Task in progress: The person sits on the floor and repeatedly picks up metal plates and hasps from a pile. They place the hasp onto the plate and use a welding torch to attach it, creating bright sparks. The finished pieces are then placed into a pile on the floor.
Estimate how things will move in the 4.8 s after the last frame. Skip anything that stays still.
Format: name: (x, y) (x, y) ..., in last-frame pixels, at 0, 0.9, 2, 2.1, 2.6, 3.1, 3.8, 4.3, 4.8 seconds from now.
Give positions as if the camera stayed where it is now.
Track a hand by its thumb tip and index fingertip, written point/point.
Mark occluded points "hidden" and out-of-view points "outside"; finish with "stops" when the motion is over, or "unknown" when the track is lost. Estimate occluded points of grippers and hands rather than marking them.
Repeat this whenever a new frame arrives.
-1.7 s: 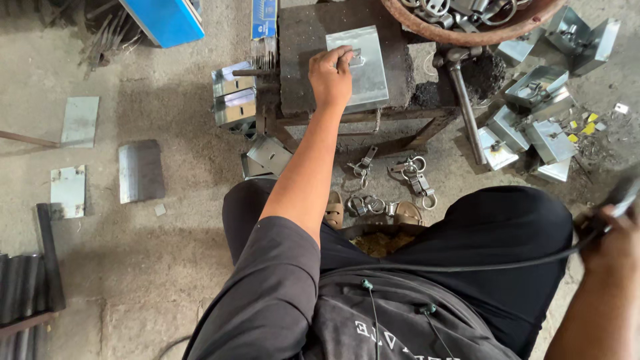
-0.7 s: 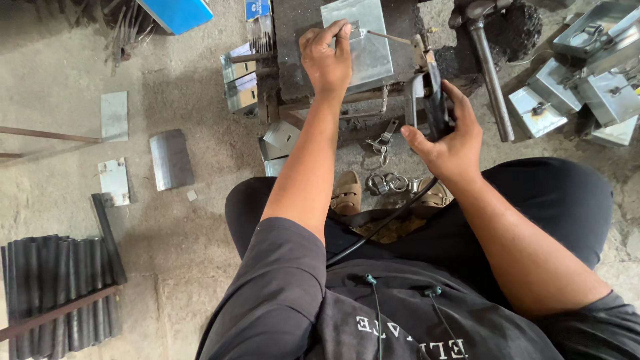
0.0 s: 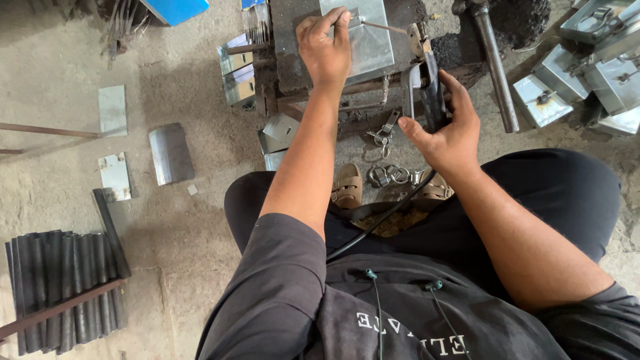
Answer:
black welding electrode holder: (428, 85) (426, 83) (462, 81) (467, 79) (485, 69) (499, 67) (464, 63) (444, 70) (445, 68)
slotted sheet-metal box plate: (362, 36) (362, 36) (362, 36) (362, 36) (362, 44) (367, 45) (372, 46) (371, 42) (370, 37)
steel ring hasp: (355, 20) hidden (352, 28) (351, 30) (356, 28) (365, 22) (367, 43) hidden hidden
left hand: (348, 16)/(344, 11) (342, 19)/(343, 10) (342, 22)/(337, 19) (337, 23)/(330, 18) (399, 73)/(332, 54) (315, 90)/(382, 81) (325, 92)/(315, 24) stops
right hand: (399, 121)/(441, 73) (400, 121)/(438, 74) (465, 94)/(469, 60) (480, 95)/(472, 60) (500, 85)/(481, 58) (519, 67)/(489, 64) (453, 90)/(477, 55) (435, 96)/(456, 64) (438, 92)/(454, 63)

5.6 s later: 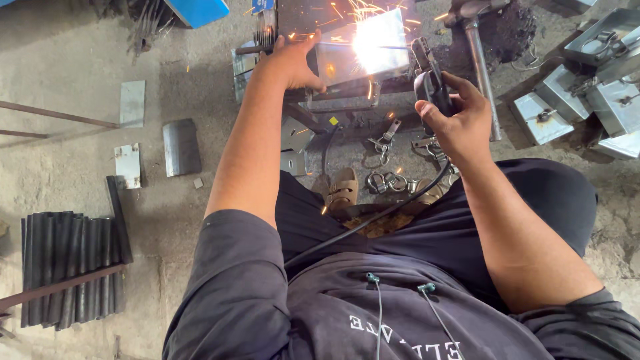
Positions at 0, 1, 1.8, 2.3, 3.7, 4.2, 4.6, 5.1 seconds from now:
black welding electrode holder: (430, 85) (319, 139) (322, 128) (324, 127) (632, 173) (598, 265) outside outside
slotted sheet-metal box plate: (362, 48) (358, 54) (358, 54) (358, 54) (382, 38) (326, 61) outside outside
steel ring hasp: hidden (335, 52) hidden hidden (353, 41) (531, 91) outside outside
left hand: (319, 97)/(317, 31) (382, 186)/(375, 169) (384, 183)/(393, 152) (387, 181)/(398, 148) (342, 93)/(315, 17) (342, 102)/(384, 48) outside (316, 156)/(322, 131)
right hand: (420, 105)/(439, 77) (358, 160)/(349, 136) (359, 148)/(350, 122) (362, 147)/(352, 120) outside (631, 261)/(581, 266) outside/(633, 283) outside

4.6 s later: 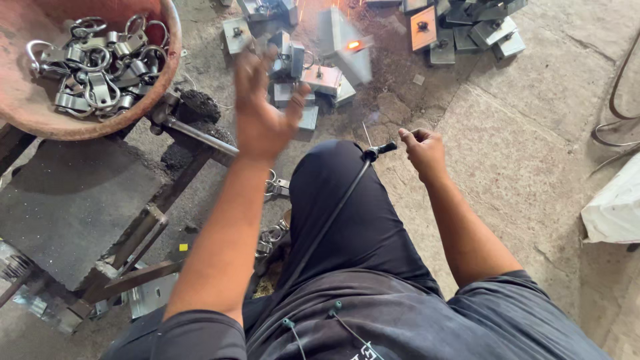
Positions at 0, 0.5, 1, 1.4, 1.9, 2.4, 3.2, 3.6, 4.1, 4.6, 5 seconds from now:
slotted sheet-metal box plate: (345, 47) (373, 20) stops
steel ring hasp: (353, 46) (387, 13) stops
slotted sheet-metal box plate: (152, 297) (152, 297) (152, 297) (152, 297) (159, 306) (15, 326) (191, 179) (141, 171) (144, 192) (168, 175) (167, 175)
steel ring hasp: hidden hidden hidden hidden hidden hidden hidden hidden (170, 88) (146, 167) (147, 166)
steel-handled ball-peen hammer: (198, 134) (198, 134) (198, 134) (198, 134) (198, 134) (198, 134) (198, 134) (198, 134) (198, 134) (228, 81) (219, 90)
left hand: (307, 89)/(271, 46) (175, 277)/(162, 256) (210, 300)/(211, 304) (242, 278)/(236, 280) (191, 295)/(192, 291) (54, 307)/(37, 296) (155, 139)/(146, 137) (179, 17)/(146, 11) (143, 77)/(154, 84) (117, 154)/(120, 160) (122, 150)/(118, 156)
right hand: (402, 130)/(403, 143) (364, 111)/(368, 117) (270, 160)/(271, 156) (280, 171)/(281, 164) (272, 173)/(273, 165) (244, 177)/(238, 160) (212, 186)/(206, 169) (213, 172)/(210, 152) (226, 109)/(237, 77) (265, 109)/(255, 84) (260, 116)/(256, 103)

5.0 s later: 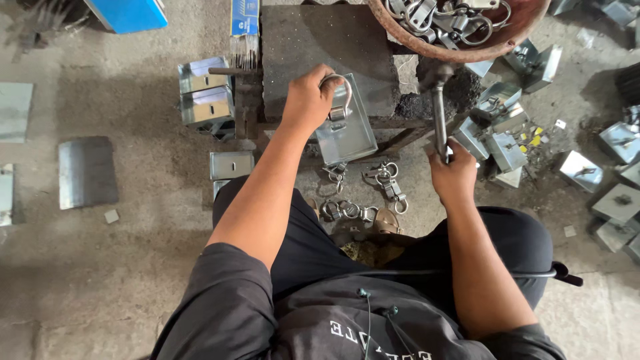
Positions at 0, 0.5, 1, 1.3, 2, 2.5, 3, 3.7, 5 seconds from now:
black welding electrode holder: (565, 274) (565, 274) (565, 274) (565, 274) (565, 274) (565, 274) (531, 284) (502, 144) (404, 134)
slotted sheet-metal box plate: (343, 122) (341, 126) (345, 119) (345, 113) (345, 80) (349, 99) stops
steel ring hasp: (338, 102) (344, 98) (340, 100) (339, 98) (326, 48) (332, 83) (334, 72) (333, 76) hidden
steel-handled ball-peen hammer: (440, 112) (429, 118) (414, 126) (443, 168) (437, 117) (450, 134) stops
left hand: (339, 77)/(332, 77) (341, 74)/(332, 78) (344, 79)/(335, 75) (331, 76)/(325, 67) (337, 99)/(332, 101) (335, 87)/(330, 68) (338, 71)/(327, 63) (328, 72)/(327, 66) (323, 73)/(318, 67)
right hand: (433, 154)/(440, 142) (549, 171)/(562, 168) (415, 183)/(424, 166) (417, 180)/(427, 174) (447, 161)/(452, 137) (458, 164)/(478, 144) (535, 255)/(523, 265) (520, 147)/(496, 132) (376, 157)/(401, 126)

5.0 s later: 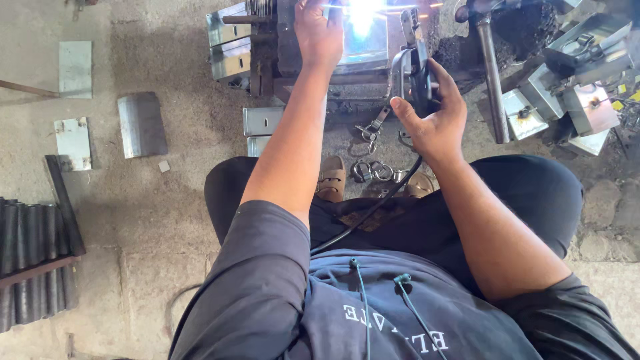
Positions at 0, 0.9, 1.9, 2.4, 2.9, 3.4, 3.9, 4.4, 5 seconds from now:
black welding electrode holder: (418, 70) (418, 74) (472, 74) (499, 85) (500, 88) (466, 79) (424, 89) (421, 89) (418, 89)
slotted sheet-metal box plate: (362, 35) (362, 35) (362, 35) (341, 25) (360, 30) (356, 42) stops
steel ring hasp: hidden hidden (348, 13) (363, 17) (354, 4) (353, 37) hidden hidden hidden
left hand: outside (339, 0)/outside (345, 42)/(308, 23) (317, 45)/(310, 38) (314, 75)/(379, 70) (305, 82)/(300, 11) (304, 83)/(305, 21) stops
right hand: (393, 101)/(429, 62) (390, 103)/(426, 62) (453, 76)/(478, 49) (487, 78)/(498, 49) (502, 73)/(487, 65) (441, 91)/(463, 66) (395, 109)/(424, 78) stops

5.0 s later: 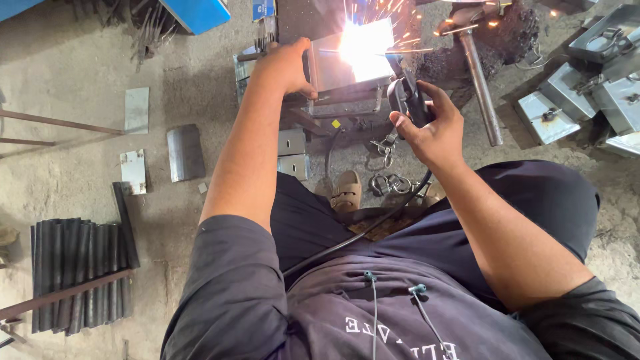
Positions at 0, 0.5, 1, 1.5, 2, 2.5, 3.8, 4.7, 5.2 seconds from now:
black welding electrode holder: (406, 95) (412, 90) (410, 77) (333, 120) (334, 114) (338, 113) (446, 60) (615, 253) (627, 264)
slotted sheet-metal box plate: (353, 55) (352, 54) (347, 55) (347, 55) (347, 55) (347, 55) (347, 55) (362, 89) outside
steel ring hasp: hidden hidden (347, 47) (347, 47) (347, 47) (347, 47) (347, 47) (622, 122) outside
left hand: (311, 102)/(305, 43) (313, 99)/(305, 39) (383, 164)/(376, 133) (401, 189)/(402, 174) (401, 187)/(407, 171) (402, 194)/(406, 173) (390, 167)/(392, 139) (348, 106)/(394, 57) (587, 180)/(619, 132)
right hand: (394, 116)/(418, 85) (396, 112)/(421, 82) (413, 116)/(426, 72) (356, 150)/(346, 119) (358, 145)/(350, 113) (362, 143)/(353, 112) (469, 92)/(490, 29) outside/(610, 269) outside

